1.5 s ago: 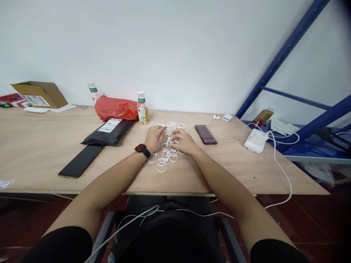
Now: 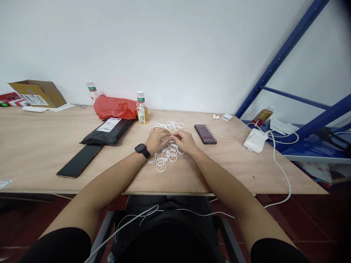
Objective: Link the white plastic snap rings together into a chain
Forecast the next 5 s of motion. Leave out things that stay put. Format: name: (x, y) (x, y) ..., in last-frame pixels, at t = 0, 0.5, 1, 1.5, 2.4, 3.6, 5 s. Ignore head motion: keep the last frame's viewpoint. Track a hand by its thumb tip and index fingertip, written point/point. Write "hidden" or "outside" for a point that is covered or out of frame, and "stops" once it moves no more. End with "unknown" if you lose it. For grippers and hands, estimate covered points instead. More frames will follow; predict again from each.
white plastic snap ring: hidden hidden hidden (176, 129) (173, 132) (170, 134) (171, 134)
left hand: (172, 138)/(172, 137) (171, 135)/(171, 136) (166, 131)/(166, 129) (168, 133)/(167, 132) (171, 135)/(174, 131) (170, 135)/(171, 135) (170, 134)/(171, 134)
right hand: (172, 137)/(172, 138) (172, 136)/(171, 135) (181, 128)/(181, 125) (177, 131)/(177, 128) (174, 131)/(170, 130) (172, 135)/(169, 135) (171, 135)/(168, 132)

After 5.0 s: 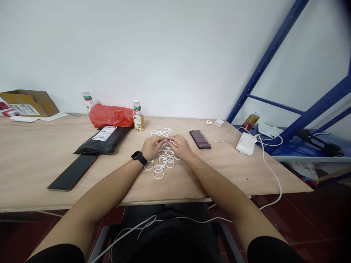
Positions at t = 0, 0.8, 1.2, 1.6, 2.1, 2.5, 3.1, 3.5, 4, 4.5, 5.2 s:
white plastic snap ring: hidden hidden hidden (173, 139) (166, 141) (167, 141) (166, 142) hidden hidden hidden hidden
white plastic snap ring: hidden hidden hidden hidden hidden hidden hidden hidden (158, 133) (155, 131) (166, 135)
left hand: (166, 140)/(167, 140) (166, 140)/(166, 140) (160, 139)/(162, 137) (162, 141)/(163, 140) (166, 141)/(166, 141) (166, 141)/(167, 141) (165, 141)/(166, 142) (161, 140)/(162, 141) (158, 136)/(157, 131) (156, 136)/(155, 134) (168, 136)/(166, 140)
right hand: (167, 141)/(165, 139) (170, 139)/(167, 140) (176, 136)/(172, 135) (175, 141)/(173, 141) (167, 141)/(166, 141) (168, 141)/(167, 142) (168, 142)/(167, 143) (172, 139)/(169, 137) (170, 141)/(169, 139) (170, 143)/(168, 140) (169, 140)/(167, 132)

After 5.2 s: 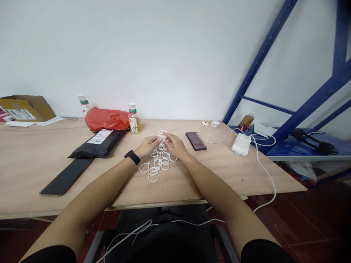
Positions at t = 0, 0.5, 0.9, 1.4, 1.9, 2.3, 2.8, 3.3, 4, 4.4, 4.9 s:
white plastic snap ring: (161, 137) (153, 138) (153, 138) (156, 139) (161, 142) (162, 143) (161, 143) stops
left hand: (164, 139)/(162, 142) (157, 136)/(155, 133) (156, 138)/(155, 132) (158, 137)/(156, 130) (162, 143)/(163, 141) (162, 143)/(163, 142) (161, 143)/(162, 143) (161, 143)/(162, 145) (156, 144)/(160, 134) (158, 146)/(163, 135) (159, 148)/(165, 134)
right hand: (165, 142)/(162, 135) (165, 142)/(164, 142) (164, 144)/(164, 137) (163, 143)/(161, 142) (163, 143)/(162, 141) (162, 142)/(161, 141) (162, 143)/(162, 143) (162, 144)/(163, 144) (163, 144)/(161, 141) (161, 146)/(157, 144) (160, 146)/(159, 145)

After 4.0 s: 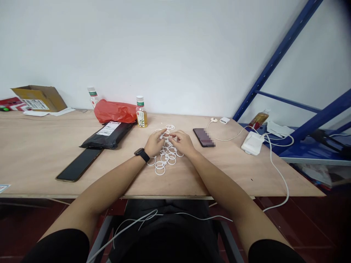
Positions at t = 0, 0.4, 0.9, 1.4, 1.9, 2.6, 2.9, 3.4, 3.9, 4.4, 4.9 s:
left hand: (163, 138)/(167, 128) (165, 141)/(170, 129) (165, 142)/(172, 129) (169, 139)/(171, 134) (168, 137)/(168, 136) (167, 137)/(167, 137) (167, 136)/(168, 136) (169, 137)/(170, 135) (168, 137)/(170, 134) (166, 134)/(168, 132) (165, 134)/(167, 133)

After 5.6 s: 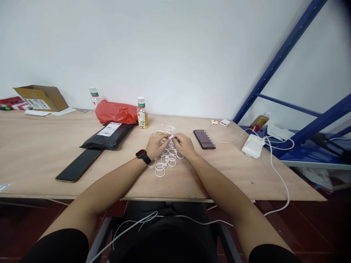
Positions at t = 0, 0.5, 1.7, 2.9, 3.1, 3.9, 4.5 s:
left hand: (170, 140)/(172, 136) (169, 140)/(172, 137) (170, 141)/(170, 142) (168, 140)/(168, 141) (169, 139)/(168, 141) (160, 136)/(160, 135) (161, 137)/(162, 135)

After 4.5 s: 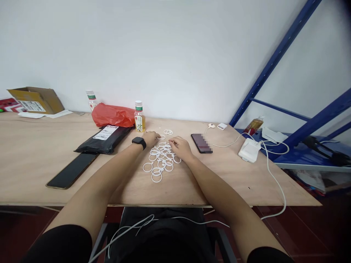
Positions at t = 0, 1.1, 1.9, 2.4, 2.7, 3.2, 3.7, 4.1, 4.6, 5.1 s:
white plastic snap ring: (162, 137) (167, 140) (168, 141) (168, 141) (168, 140) (168, 140) (168, 141) (168, 141) (168, 140) hidden
left hand: (159, 140)/(160, 139) (168, 138)/(168, 142) (169, 142)/(168, 141) (168, 142)/(168, 142) (167, 142)/(168, 141) (167, 142)/(167, 139) (167, 142)/(169, 141) (167, 143)/(168, 141) (166, 142)/(168, 140) (169, 148)/(169, 145)
right hand: (170, 142)/(168, 142) (169, 142)/(166, 141) (170, 142)/(167, 140) (170, 142)/(167, 142) (171, 141)/(167, 141) (172, 141)/(168, 140) (170, 142)/(167, 142) (170, 142)/(167, 142) (171, 142)/(169, 141) (175, 137)/(174, 133)

